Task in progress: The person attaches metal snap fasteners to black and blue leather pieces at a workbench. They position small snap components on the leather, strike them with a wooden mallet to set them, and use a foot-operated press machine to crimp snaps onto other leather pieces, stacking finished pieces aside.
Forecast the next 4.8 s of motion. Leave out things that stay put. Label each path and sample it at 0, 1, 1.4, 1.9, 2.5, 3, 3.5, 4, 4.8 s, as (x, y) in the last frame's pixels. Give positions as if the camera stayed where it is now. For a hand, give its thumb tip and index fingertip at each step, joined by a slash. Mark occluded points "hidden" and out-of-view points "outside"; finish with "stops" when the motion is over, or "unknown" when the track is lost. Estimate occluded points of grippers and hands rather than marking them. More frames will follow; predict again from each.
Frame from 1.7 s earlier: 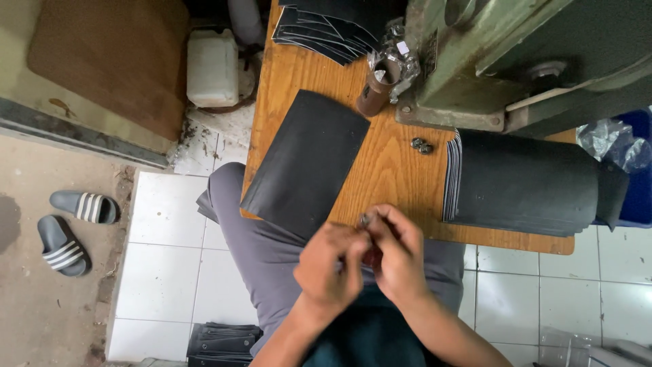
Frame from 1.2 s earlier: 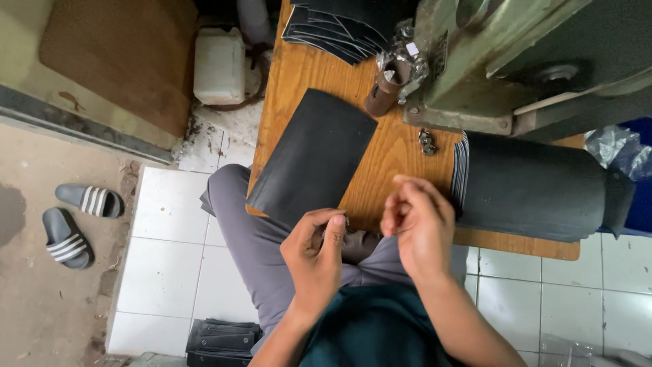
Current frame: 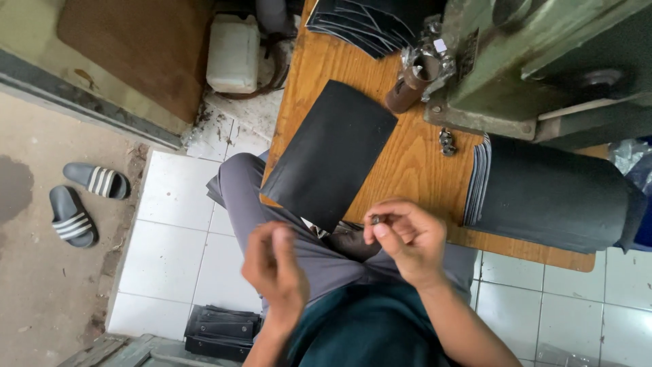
black leather piece with blue backing: (330, 156) (315, 155) (311, 155) (312, 169) (311, 184) (288, 186) stops
round metal snap fastener: (376, 219) (334, 223) (338, 224) (335, 223) (294, 227) (257, 230) (258, 223) (258, 226) (253, 228)
round metal snap fastener: (445, 136) (445, 136) (445, 136) (445, 136) (445, 136) (445, 136) hidden hidden (390, 184)
left hand: (284, 229)/(288, 228) (322, 228)/(326, 215) (324, 240)/(319, 258) (328, 241)/(323, 266) (291, 239)/(286, 246) (279, 221)/(286, 221) (280, 215)/(282, 209) (280, 218)/(278, 211) (274, 221)/(280, 212)
right hand: (373, 231)/(373, 212) (337, 216)/(340, 217) (341, 227)/(345, 201) (339, 224)/(364, 167) (382, 196)/(385, 176) (376, 195)/(386, 179) (433, 131)/(437, 132) (442, 130)/(439, 121) (395, 190)/(388, 173)

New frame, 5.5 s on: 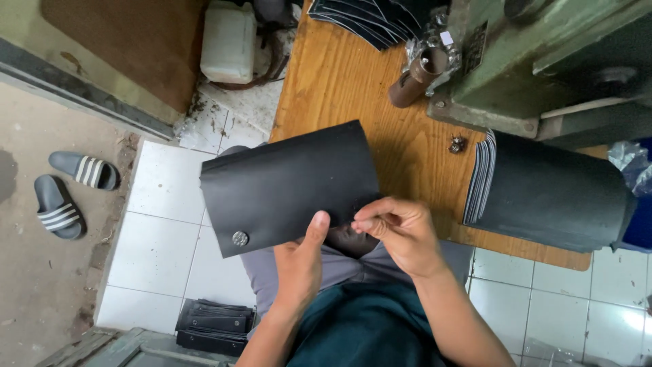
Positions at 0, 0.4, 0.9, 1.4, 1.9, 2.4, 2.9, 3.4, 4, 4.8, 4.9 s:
black leather piece with blue backing: (290, 187) (281, 192) (284, 196) (294, 212) (290, 200) (295, 202) (290, 201) (294, 210) (303, 209) (285, 221) (283, 215)
round metal snap fastener: (239, 239) (241, 258) (245, 259) (263, 288) (249, 268) (248, 263) (242, 260) (240, 275) (250, 265) (250, 290) (243, 279)
round metal snap fastener: (356, 224) (361, 213) (364, 215) (365, 219) (374, 223) (375, 228) (364, 222) (372, 230) (364, 225) stops
left hand: (321, 221)/(310, 195) (328, 225)/(330, 213) (333, 227)/(338, 228) (343, 238)/(345, 226) (338, 239)/(342, 229) (342, 240)/(346, 225) (333, 237)/(330, 218) (360, 239)/(358, 231) (350, 237)/(352, 233) (343, 246)/(343, 231) (342, 243)/(343, 235)
right hand: (362, 227)/(361, 220) (365, 222)/(364, 211) (366, 219)/(365, 214) (366, 221)/(369, 177) (375, 230)/(396, 217) (380, 232)/(382, 215) (367, 226)/(369, 212) (373, 232)/(377, 219) (364, 227)/(381, 229) (359, 230)/(371, 227) (362, 230)/(370, 222)

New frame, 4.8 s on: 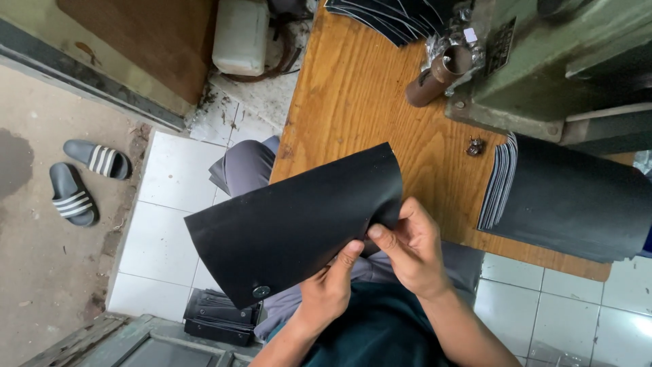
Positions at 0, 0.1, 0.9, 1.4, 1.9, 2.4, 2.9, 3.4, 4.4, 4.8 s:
black leather piece with blue backing: (297, 222) (296, 215) (300, 207) (307, 200) (314, 197) (316, 191) (321, 194) (336, 198) (324, 203) (317, 202)
round metal snap fastener: (261, 292) (254, 280) (238, 230) (245, 221) (252, 219) (258, 204) (259, 217) (271, 252) (263, 251) (249, 237)
round metal snap fastener: (371, 230) (373, 231) (367, 232) (372, 237) (375, 238) (379, 238) (383, 238) (396, 235) (385, 233) (378, 238)
left hand: (356, 249)/(356, 233) (355, 246)/(355, 238) (339, 226)/(342, 237) (344, 228)/(352, 236) (341, 225)/(352, 226) (345, 222)/(348, 262) (353, 227)/(365, 222) (374, 242)/(382, 245) (369, 241)/(372, 237) (359, 240)/(355, 238)
right hand: (373, 233)/(385, 231) (376, 234)/(385, 226) (360, 250)/(366, 226) (365, 256)/(372, 234) (369, 259)/(373, 235) (379, 241)/(376, 241) (385, 249)/(398, 227) (399, 243)/(392, 224) (382, 243)/(378, 209) (381, 248)/(383, 217)

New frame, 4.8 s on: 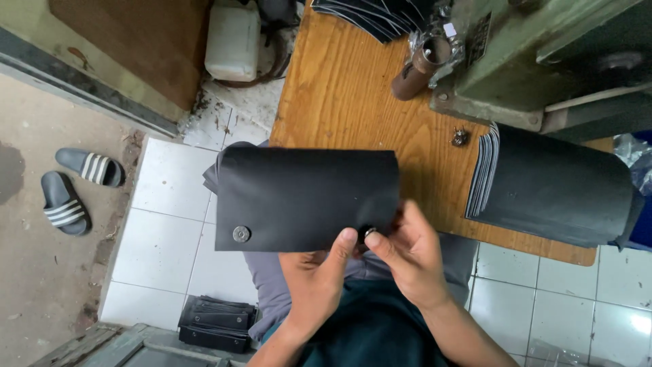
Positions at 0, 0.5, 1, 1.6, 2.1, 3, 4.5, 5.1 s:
black leather piece with blue backing: (308, 199) (300, 199) (336, 253) (348, 272) (346, 275) (348, 274) (331, 275) (371, 184)
round metal snap fastener: (240, 233) (237, 190) hidden hidden hidden hidden hidden hidden
left hand: (350, 235)/(346, 233) (325, 221)/(347, 251) (370, 226)/(353, 205) (371, 226)/(363, 229) (366, 226)/(361, 226) (362, 219)/(351, 240) (361, 224)/(349, 238) (280, 187)/(267, 188)
right hand: (371, 243)/(373, 213) (363, 235)/(367, 217) (400, 230)/(389, 241) (404, 241)/(394, 226) (395, 239)/(385, 245) (395, 232)/(385, 225) (389, 241)/(373, 233) (411, 145)/(431, 122)

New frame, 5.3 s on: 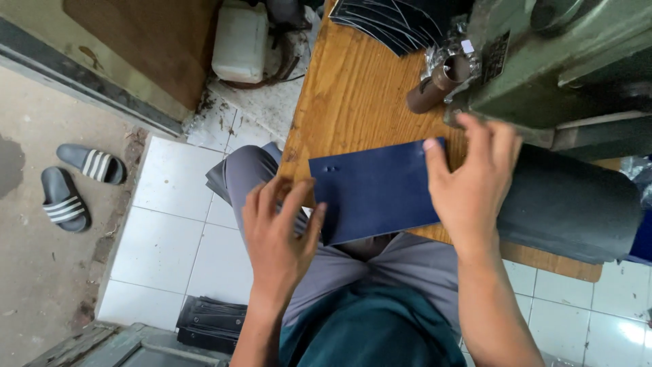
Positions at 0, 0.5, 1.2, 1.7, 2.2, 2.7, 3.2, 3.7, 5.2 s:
black leather piece with blue backing: (379, 191) (388, 176) stops
brown cylindrical pipe tool: (437, 85) (426, 79) (325, 147) (320, 148) (331, 143) (329, 141) (335, 143) (353, 139) (327, 154)
left hand: (324, 201)/(313, 179) (346, 188)/(322, 156) (343, 188)/(316, 149) (343, 188)/(319, 156) (344, 190)/(319, 151) (340, 188)/(316, 149) (336, 180)/(317, 148) (341, 186)/(314, 146) (354, 194)/(291, 144)
right hand: (427, 139)/(455, 120) (417, 72)/(441, 52) (325, 155)/(313, 123) (295, 172)/(313, 144) (340, 119)/(335, 130) (335, 122)/(331, 143) (336, 129)/(332, 148) (380, 114)/(371, 132) (316, 128)/(319, 157)

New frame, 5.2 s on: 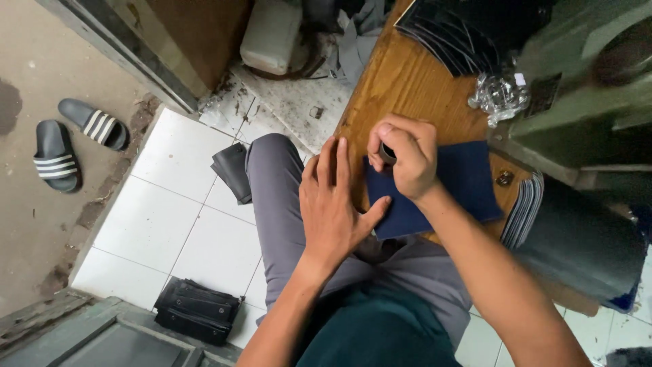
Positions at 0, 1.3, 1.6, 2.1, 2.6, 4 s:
black leather piece with blue backing: (433, 190) (395, 207) (392, 204) (186, 191) (260, 171) hidden
brown cylindrical pipe tool: (387, 153) (490, 263) (470, 269) (436, 266) (443, 270) (455, 164)
left hand: (388, 197)/(343, 138) (343, 217)/(289, 160) (321, 228)/(310, 204) (163, 254)/(170, 247) (226, 258)/(230, 228) (399, 185)/(398, 176)
right hand: (378, 126)/(371, 155) (529, 252)/(504, 265) (519, 255)/(494, 263) (482, 253)/(460, 259) (485, 254)/(465, 263) (478, 151)/(454, 140)

